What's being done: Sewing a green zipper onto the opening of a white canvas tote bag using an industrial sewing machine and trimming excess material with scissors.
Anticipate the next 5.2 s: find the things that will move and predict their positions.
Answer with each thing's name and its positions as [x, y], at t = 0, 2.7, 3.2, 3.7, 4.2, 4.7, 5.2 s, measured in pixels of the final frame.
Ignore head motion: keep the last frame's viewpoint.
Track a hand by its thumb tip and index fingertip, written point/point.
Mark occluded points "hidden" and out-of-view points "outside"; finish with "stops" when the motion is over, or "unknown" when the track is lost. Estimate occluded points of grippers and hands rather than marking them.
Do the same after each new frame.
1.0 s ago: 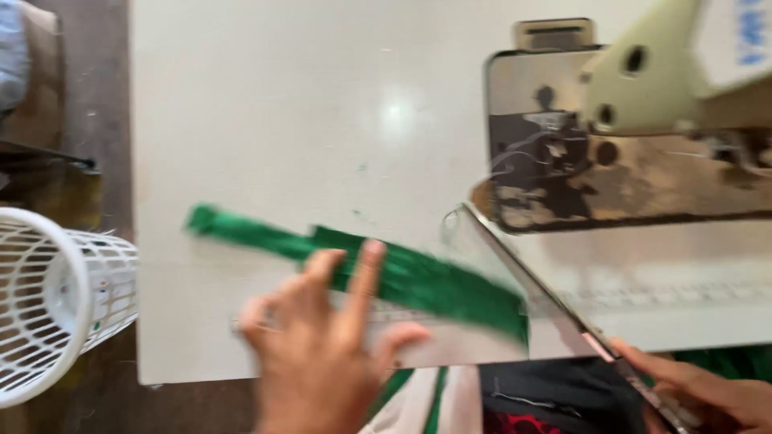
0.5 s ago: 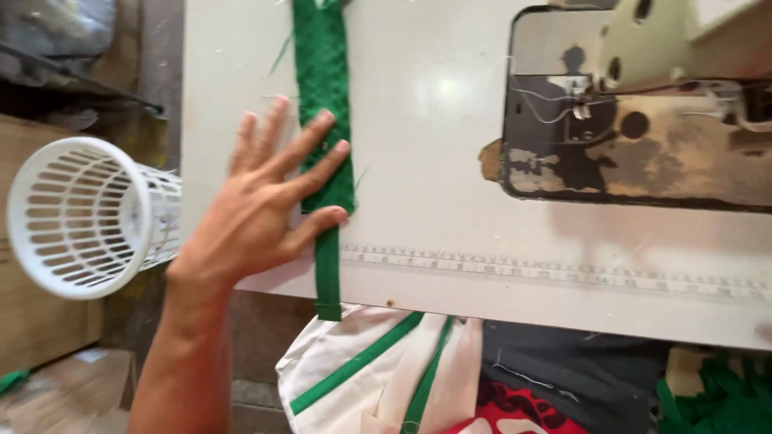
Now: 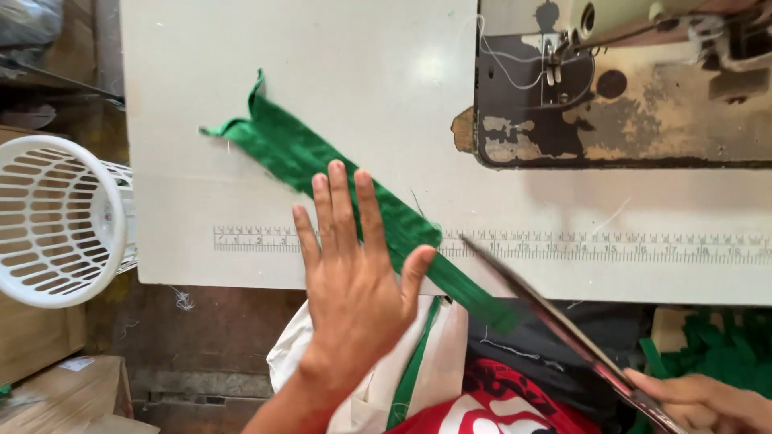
green zipper strip: [356, 195] [722, 183] stops
white canvas tote bag with green handles: hidden outside hidden [180, 270] [267, 201] [254, 189] [233, 202]
left hand: [431, 242]/[364, 172] outside unknown

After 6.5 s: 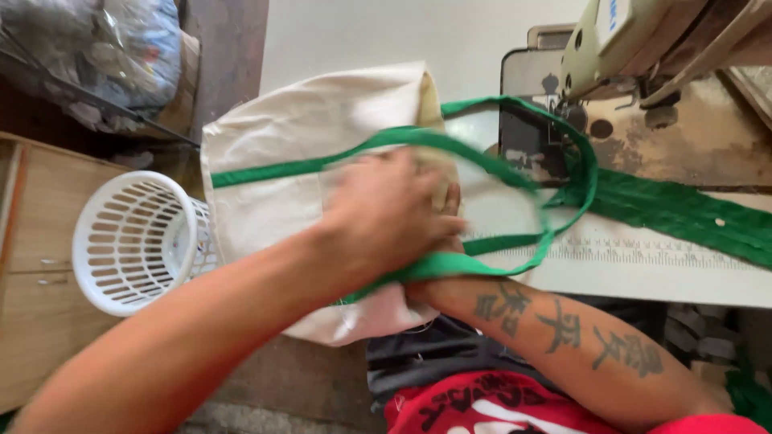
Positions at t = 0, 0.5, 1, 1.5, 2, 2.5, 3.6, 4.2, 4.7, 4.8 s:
white canvas tote bag with green handles: [332, 205] [330, 222] [338, 214] [339, 219] [360, 200] [403, 193] [399, 209] [399, 216] [375, 194] [382, 207]
left hand: [473, 225]/[440, 196] [212, 214]/[198, 229] unknown
right hand: [392, 244]/[384, 192] [396, 276]/[347, 222] [371, 299]/[363, 257] [377, 301]/[357, 225] [558, 169]/[561, 134] [693, 133]/[679, 144] [507, 249]/[493, 227] [482, 199]/[491, 194] [452, 204]/[435, 161] [468, 185]/[459, 173]

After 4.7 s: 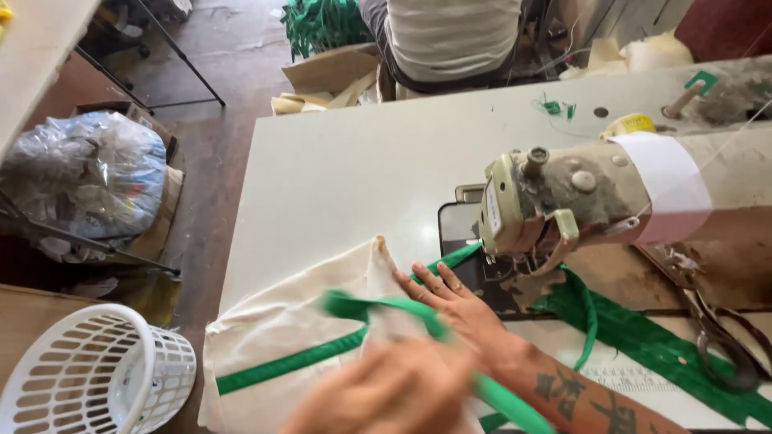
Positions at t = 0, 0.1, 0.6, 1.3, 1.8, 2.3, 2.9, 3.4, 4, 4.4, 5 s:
white canvas tote bag with green handles: [332, 344] [340, 352] [339, 364] [334, 370] [346, 355] [342, 364] [345, 360] [342, 365] [331, 363] stops
left hand: [406, 356]/[438, 319] [457, 390]/[473, 381] [390, 305]/[403, 295] [389, 371]/[394, 273] [427, 280]/[431, 278] [401, 301]/[408, 289] [367, 295]/[369, 301] [414, 283]/[413, 287] [388, 279]/[404, 275] [398, 266]/[402, 267] [372, 309]/[396, 276]
right hand: [409, 336]/[390, 297] [423, 313]/[413, 305] [412, 358]/[390, 297] [430, 406]/[405, 369] [473, 376]/[478, 346] [470, 365]/[483, 356] [460, 353]/[479, 332] [464, 379]/[478, 332] [450, 381]/[473, 347] [453, 385]/[453, 360] [468, 373]/[455, 338]

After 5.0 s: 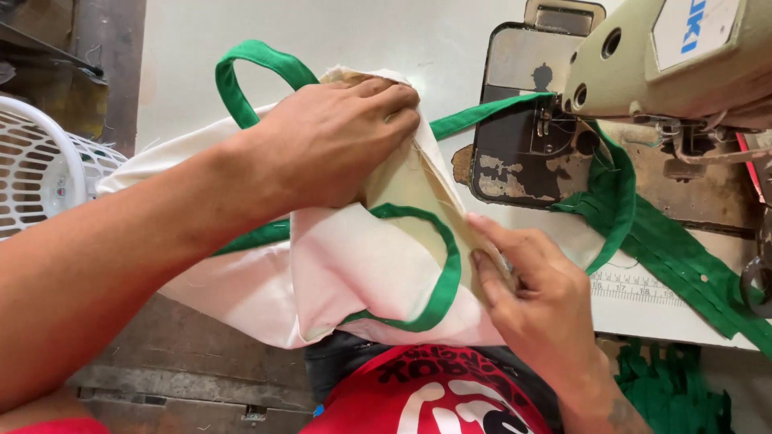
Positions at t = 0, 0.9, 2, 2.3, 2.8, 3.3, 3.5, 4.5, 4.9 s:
green zipper strip: [680, 258] [680, 258] [680, 258] [680, 258] [680, 258] [680, 258] [680, 258] [680, 258] [631, 234]
white canvas tote bag with green handles: [308, 223] [299, 229] [305, 223] [306, 222] [296, 227] [278, 236] [283, 227] [397, 182] [396, 196]
left hand: [370, 163]/[412, 123] [407, 188]/[392, 126] [394, 121]/[407, 115] [394, 115]/[409, 110] [380, 114]/[361, 145] [372, 197]/[327, 182] [380, 196]/[376, 135] [525, 144]/[538, 77] [531, 165]/[545, 97]
right hand: [480, 262]/[476, 221] [442, 297]/[439, 255] [427, 219]/[447, 197] [440, 216]/[446, 215] [433, 255]/[405, 233] [407, 266]/[393, 235] [412, 275]/[396, 227] [546, 175]/[618, 109] [608, 158]/[627, 123]

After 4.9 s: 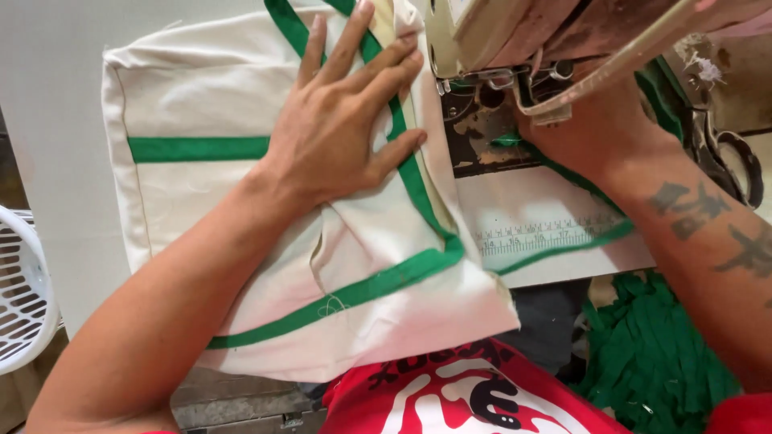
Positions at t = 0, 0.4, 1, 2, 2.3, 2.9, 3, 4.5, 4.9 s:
green zipper strip: [567, 172] [671, 208] stops
white canvas tote bag with green handles: [302, 205] [318, 220] [318, 217] [313, 218] [317, 221] [323, 213] [321, 218] [316, 220] [322, 210]
left hand: [430, 134]/[425, 57] [440, 164]/[415, 47] [433, 163]/[445, 131] [420, 144]/[442, 97] unknown
right hand: [522, 101]/[524, 60] [465, 159]/[456, 116] [450, 186]/[450, 123] [435, 203]/[443, 125] [438, 202]/[445, 129] [462, 192]/[442, 128] [462, 191]/[439, 131] [466, 194]/[445, 131] [465, 184]/[457, 113]

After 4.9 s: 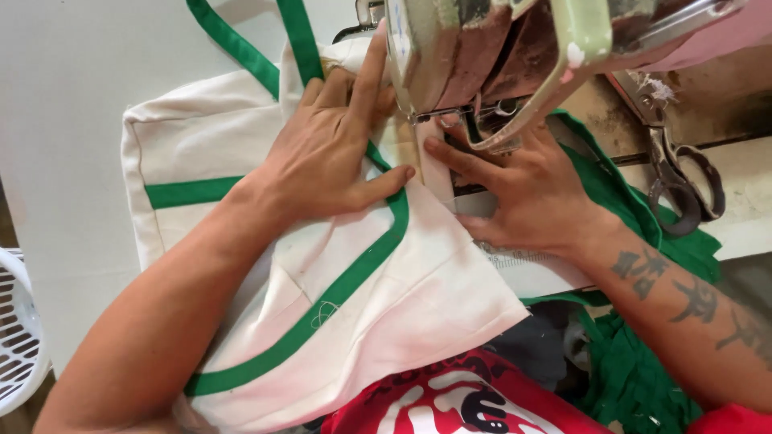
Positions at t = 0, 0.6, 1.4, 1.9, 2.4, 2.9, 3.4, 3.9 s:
green zipper strip: [621, 205] [621, 205] [771, 362] [488, 313] [492, 320] [404, 218] [410, 233] [418, 218]
white canvas tote bag with green handles: [308, 235] [289, 224] [289, 224] [289, 224] [289, 224] [313, 250] [305, 234] [304, 227]
right hand: [442, 208]/[428, 143] [708, 275]/[681, 288] outside [672, 360]/[585, 303] outside [490, 244]/[408, 247] [438, 217]/[431, 202] [444, 219]/[478, 196]

